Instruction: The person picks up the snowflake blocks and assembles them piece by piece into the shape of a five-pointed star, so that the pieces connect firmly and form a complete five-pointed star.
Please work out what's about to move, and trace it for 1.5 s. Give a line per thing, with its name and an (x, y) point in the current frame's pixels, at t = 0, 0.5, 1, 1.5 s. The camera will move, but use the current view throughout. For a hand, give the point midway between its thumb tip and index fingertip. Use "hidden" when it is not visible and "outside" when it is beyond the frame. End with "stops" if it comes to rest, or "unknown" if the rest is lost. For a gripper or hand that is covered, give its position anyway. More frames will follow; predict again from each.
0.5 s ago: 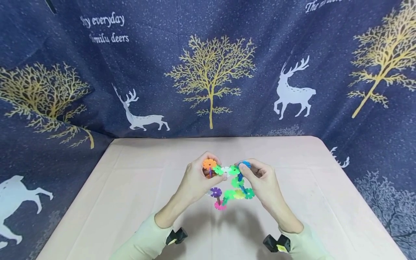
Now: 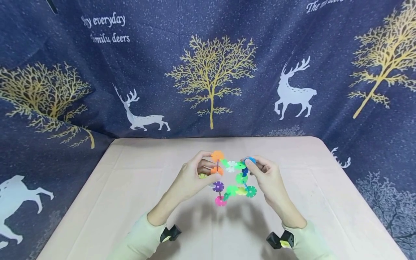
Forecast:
left hand: (217, 166) (204, 171) (202, 168) (201, 172)

